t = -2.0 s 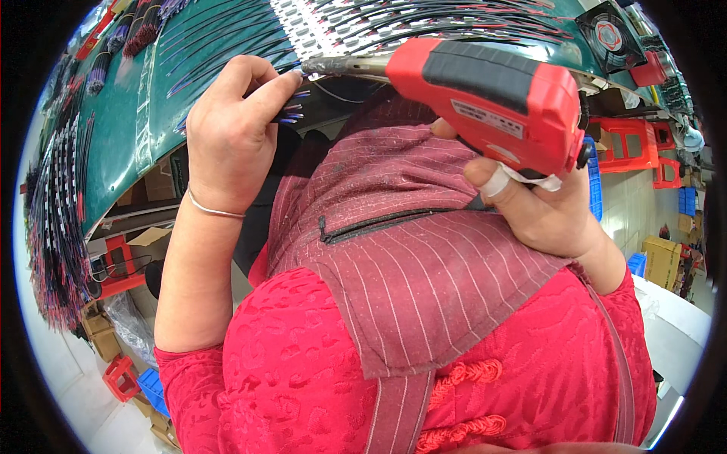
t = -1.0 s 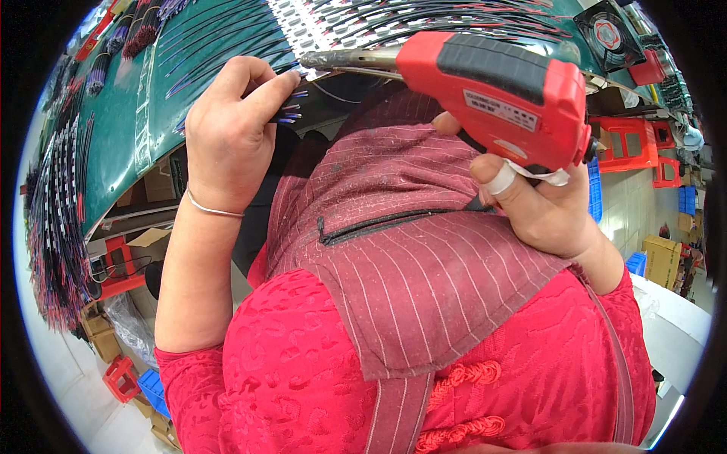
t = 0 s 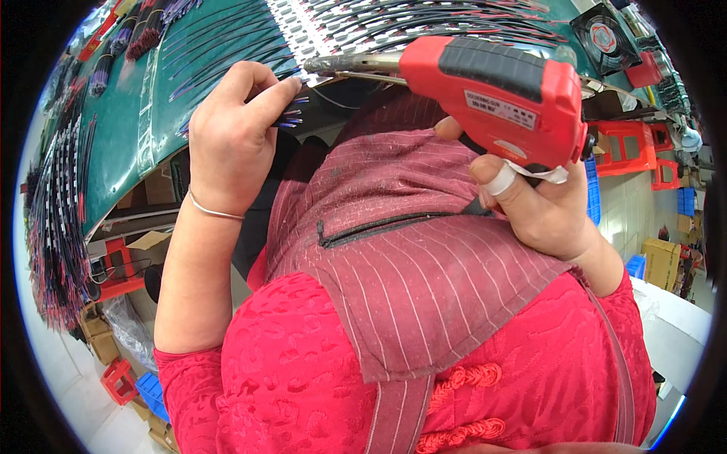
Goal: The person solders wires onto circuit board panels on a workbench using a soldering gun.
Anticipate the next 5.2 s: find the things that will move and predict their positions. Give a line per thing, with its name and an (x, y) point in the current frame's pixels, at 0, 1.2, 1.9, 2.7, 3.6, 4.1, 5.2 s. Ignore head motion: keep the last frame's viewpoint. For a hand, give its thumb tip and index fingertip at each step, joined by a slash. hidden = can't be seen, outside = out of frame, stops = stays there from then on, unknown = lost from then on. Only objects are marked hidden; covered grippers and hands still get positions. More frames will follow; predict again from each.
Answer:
small bunch of blue-tipped black wires: (279, 119) (276, 119) (277, 117) (275, 117) (274, 114) (270, 117) (264, 109)

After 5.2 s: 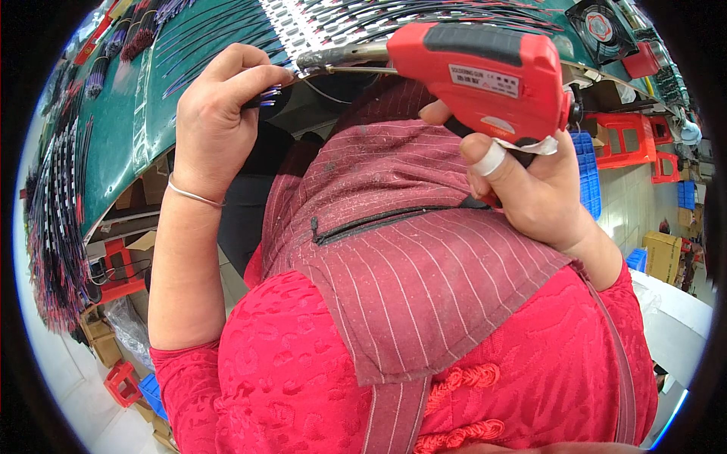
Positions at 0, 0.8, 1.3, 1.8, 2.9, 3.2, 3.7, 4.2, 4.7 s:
red soldering gun: (482, 79) (482, 83) (493, 80) (487, 79) (487, 79) (490, 83) (509, 74) (529, 5) outside
small bunch of blue-tipped black wires: (256, 102) (256, 102) (258, 106) (265, 112) (273, 118) (271, 119) (218, 141) (75, 145) (106, 123)
left hand: (249, 97)/(285, 74) (249, 100)/(285, 75) (251, 95)/(285, 72) (257, 101)/(284, 77) (259, 100)/(292, 72) (256, 103)/(291, 74) (216, 105)/(248, 76) (76, 119)/(77, 102) (118, 130)/(116, 118)
right hand: (470, 143)/(452, 108) (469, 142)/(458, 120) (471, 149)/(461, 110) (469, 145)/(459, 107) (473, 143)/(455, 100) (475, 146)/(459, 99) (483, 140)/(477, 98) (525, 33)/(494, 21) (555, 19)/(516, 3)

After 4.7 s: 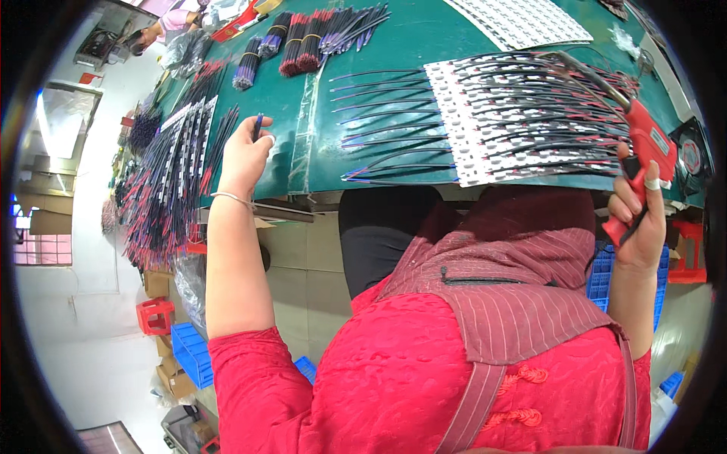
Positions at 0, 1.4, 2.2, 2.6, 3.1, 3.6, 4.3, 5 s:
red soldering gun: (649, 141) (672, 143) (668, 125) (666, 120) (665, 122) (665, 129) (664, 133) (665, 126)
small bunch of blue-tipped black wires: (258, 126) (377, 13) hidden hidden hidden hidden hidden hidden
left hand: (270, 138)/(268, 125) (376, 24)/(373, 7) (469, 90)/(474, 52) (463, 84)/(468, 63) (458, 75)/(466, 66) (472, 95)/(478, 78) (419, 98)/(425, 94) (288, 62)/(296, 51)
right hand: (655, 168)/(630, 141) (678, 166)/(659, 136) (674, 141)/(654, 116) (674, 134)/(654, 107) (673, 130)/(656, 104) (671, 126)/(654, 99) (671, 130)/(652, 108) (669, 127)/(651, 105)

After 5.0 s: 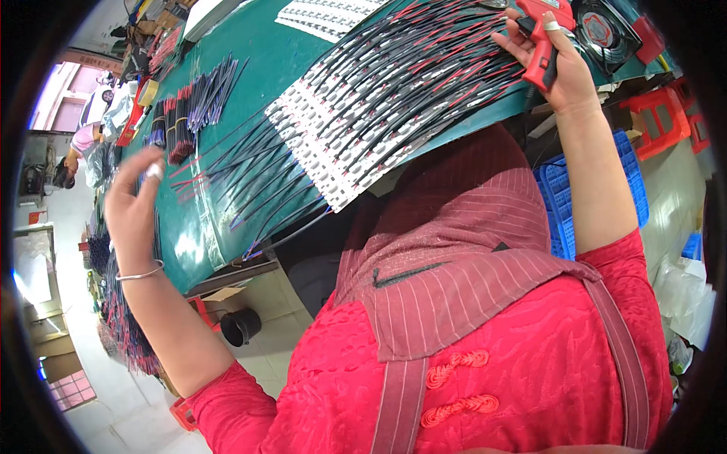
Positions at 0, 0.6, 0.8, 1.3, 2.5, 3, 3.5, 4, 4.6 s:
left hand: (155, 169)/(158, 155) (297, 141)/(276, 100) (295, 126)/(272, 83) (351, 164)/(329, 109) (340, 142)/(341, 124) (325, 132)/(319, 120) (338, 148)/(337, 123) (298, 135)/(295, 125) (172, 198)/(135, 190)

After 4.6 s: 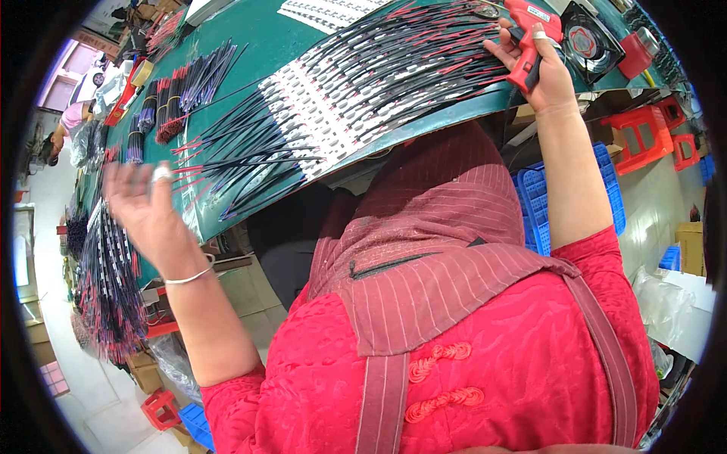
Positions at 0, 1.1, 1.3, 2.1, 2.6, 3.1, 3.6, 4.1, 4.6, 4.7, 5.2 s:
red soldering gun: (534, 22) (534, 24) (542, 28) (477, 8) (477, 22) (470, 19) (466, 18) (467, 18) (469, 20) stops
thick bunch of blue-tipped black wires: (209, 75) (209, 75) (209, 75) (209, 75) (209, 75) (217, 60) (207, 62) (183, 24) (211, 60) (211, 59) (202, 48)
left hand: (160, 167)/(124, 157) (301, 136)/(277, 95) (293, 136)/(272, 95) (305, 108)/(275, 75) (249, 73)/(244, 54) (219, 73)/(211, 71) (209, 70)/(202, 72) (209, 19)/(203, 27) (207, 41)/(208, 36) (208, 41)/(211, 33) (217, 37)/(218, 28)
right hand: (541, 27)/(517, 17) (539, 32)/(513, 22) (548, 38)/(521, 23) (491, 21)/(456, 13) (493, 33)/(461, 28) (486, 34)/(453, 29) (484, 31)/(450, 28) (484, 31)/(450, 29) (487, 33)/(456, 28) stops

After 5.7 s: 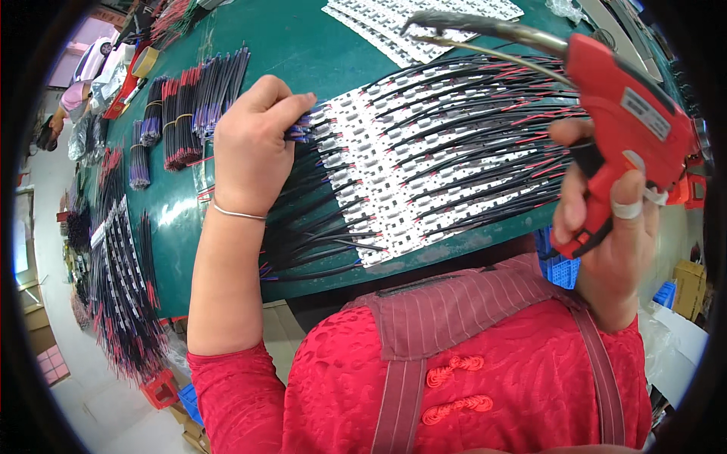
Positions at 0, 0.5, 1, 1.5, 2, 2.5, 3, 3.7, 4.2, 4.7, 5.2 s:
red soldering gun: (628, 116) (479, 107) (462, 105) (457, 107) (466, 109) (474, 110) (474, 108) (460, 110) (453, 111) (449, 119) (472, 113)
thick bunch of blue-tipped black wires: (286, 132) (304, 140) (312, 140) (314, 141) (316, 138) (311, 136) stops
left hand: (282, 121)/(309, 99) (304, 127)/(324, 109) (313, 126)/(329, 110) (312, 127)/(328, 111) (301, 130)/(328, 106) (299, 125)/(329, 105) (298, 123)/(327, 102) (301, 123)/(330, 105) (312, 121)/(327, 109) (303, 124)/(328, 106) (303, 121)/(328, 105)
right hand: (641, 166)/(583, 112) (467, 160)/(452, 138) (447, 167)/(446, 128) (446, 164)/(435, 134) (445, 178)/(447, 142) (464, 167)/(456, 120) (465, 167)/(455, 120) (451, 168)/(440, 135) (439, 166)/(433, 139) (438, 171)/(434, 145) (458, 170)/(451, 127)

